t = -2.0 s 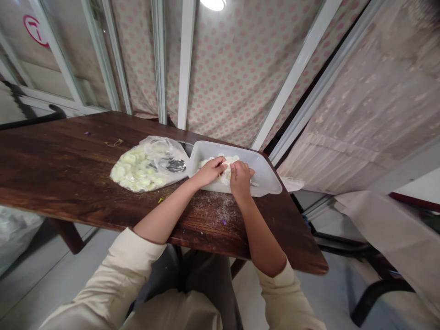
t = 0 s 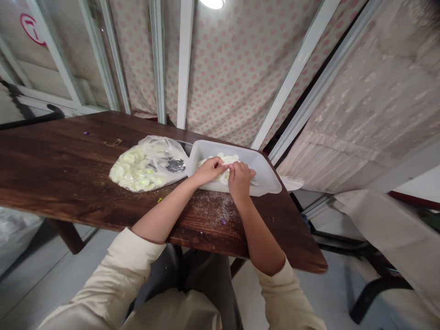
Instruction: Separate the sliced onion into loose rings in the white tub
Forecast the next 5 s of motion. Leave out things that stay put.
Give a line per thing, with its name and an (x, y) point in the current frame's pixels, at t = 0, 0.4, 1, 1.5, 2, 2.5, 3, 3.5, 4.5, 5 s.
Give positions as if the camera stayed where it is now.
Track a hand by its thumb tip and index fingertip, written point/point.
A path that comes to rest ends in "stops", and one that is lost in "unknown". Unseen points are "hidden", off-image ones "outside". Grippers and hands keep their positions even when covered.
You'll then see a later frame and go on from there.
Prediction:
small white onion slice: (227, 166) (226, 165) (228, 165) (227, 166) (227, 163) (221, 159) stops
left hand: (229, 165)/(222, 169) (226, 165)/(222, 169) (229, 166)/(224, 169) (228, 166)/(221, 169) (228, 163)/(223, 169) (221, 157)/(216, 164) stops
right hand: (231, 165)/(230, 170) (230, 165)/(229, 171) (232, 163)/(231, 169) (233, 165)/(231, 172) (228, 163)/(229, 168) (224, 157)/(225, 165) (234, 154)/(232, 160) (224, 158)/(225, 165) (229, 155)/(226, 156) (226, 158)/(225, 163)

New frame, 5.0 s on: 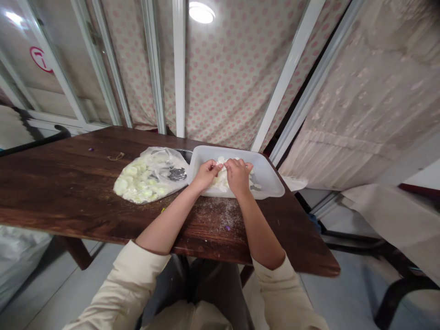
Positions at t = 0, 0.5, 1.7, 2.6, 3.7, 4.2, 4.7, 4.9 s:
small white onion slice: (223, 164) (220, 164) (223, 167) (213, 164) (214, 175) (215, 179) (210, 169) (207, 166)
left hand: (224, 164)/(217, 171) (222, 163)/(215, 171) (227, 166)/(223, 170) (217, 162)/(217, 165) (217, 180)/(214, 179) (220, 189)/(216, 184) (219, 178)/(213, 170) (219, 173)/(209, 165)
right hand: (225, 164)/(225, 169) (232, 161)/(229, 167) (226, 164)/(228, 170) (219, 176)/(219, 182) (232, 180)/(235, 180) (230, 190)/(233, 185) unknown

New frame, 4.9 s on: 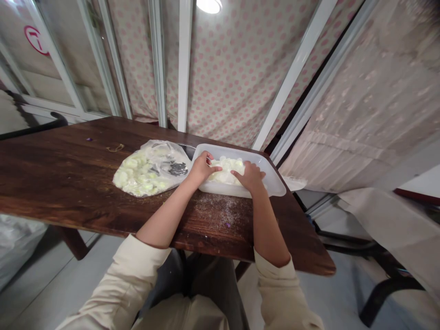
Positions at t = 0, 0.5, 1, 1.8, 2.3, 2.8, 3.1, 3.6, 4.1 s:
small white onion slice: (210, 161) (214, 162) (222, 168) (216, 168) (217, 166) (217, 167) (217, 166) (212, 161) hidden
left hand: (221, 169)/(212, 160) (224, 167)/(216, 159) (226, 169)/(222, 170) (220, 166)/(219, 171) (219, 167)/(218, 168) (219, 168)/(219, 169) (219, 168)/(218, 169) (211, 156)/(214, 157) (185, 168)/(180, 162)
right hand: (232, 171)/(244, 164) (217, 172)/(218, 172) (225, 167)/(228, 172) (226, 165)/(232, 173) (230, 163)/(228, 167) (225, 166)/(229, 172) (229, 163)/(230, 166) (229, 164)/(229, 169) (240, 157)/(235, 168)

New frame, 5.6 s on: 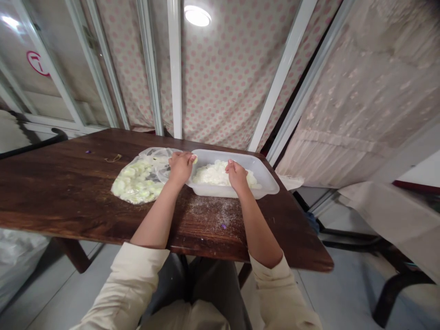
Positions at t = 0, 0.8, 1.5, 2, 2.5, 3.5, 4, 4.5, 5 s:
pale yellow-green onion slice: (194, 159) (215, 168) (214, 170) (212, 170) (214, 169) stops
left hand: (195, 156)/(194, 160) (215, 168)/(211, 174) (216, 173)/(211, 177) (213, 175)/(208, 176) (215, 173)/(211, 176) stops
right hand: (230, 160)/(226, 171) (219, 169)/(221, 174) (219, 168)/(221, 175) (217, 171)/(221, 177) (219, 169)/(221, 176) (219, 168)/(223, 175) (218, 170)/(222, 176) (219, 171)/(222, 176) (219, 175)/(225, 176)

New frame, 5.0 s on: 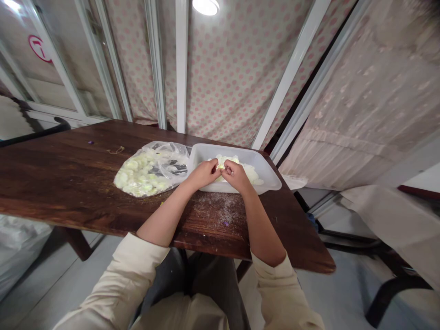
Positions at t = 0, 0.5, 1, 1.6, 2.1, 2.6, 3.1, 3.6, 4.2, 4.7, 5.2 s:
left hand: (221, 171)/(217, 172) (221, 175)/(220, 175) (218, 167)/(219, 172) (220, 166)/(219, 171) (224, 168)/(220, 172) (221, 169)/(217, 171) (218, 168)/(214, 170) (219, 168)/(215, 170) (221, 171)/(223, 168) (218, 168)/(221, 166) (219, 168)/(219, 158)
right hand: (223, 171)/(230, 173) (224, 172)/(230, 173) (220, 171)/(228, 175) (224, 166)/(222, 166) (224, 166)/(223, 169) (224, 166)/(225, 169) (229, 162)/(231, 168) (221, 166)/(220, 164) (223, 167)/(227, 170) (229, 161)/(229, 167) (221, 165)/(221, 164)

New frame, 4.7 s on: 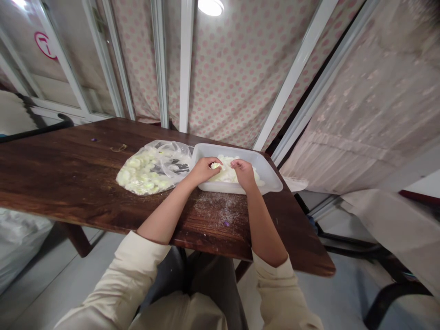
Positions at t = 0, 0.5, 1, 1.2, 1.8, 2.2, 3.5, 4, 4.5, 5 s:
right hand: (232, 162)/(231, 167) (224, 165)/(223, 164) (224, 167)/(230, 171) (223, 168)/(233, 172) (224, 166)/(225, 169) (236, 160)/(236, 166) (225, 164)/(223, 167) (229, 163)/(231, 163) (225, 165)/(226, 172) (220, 168)/(223, 173)

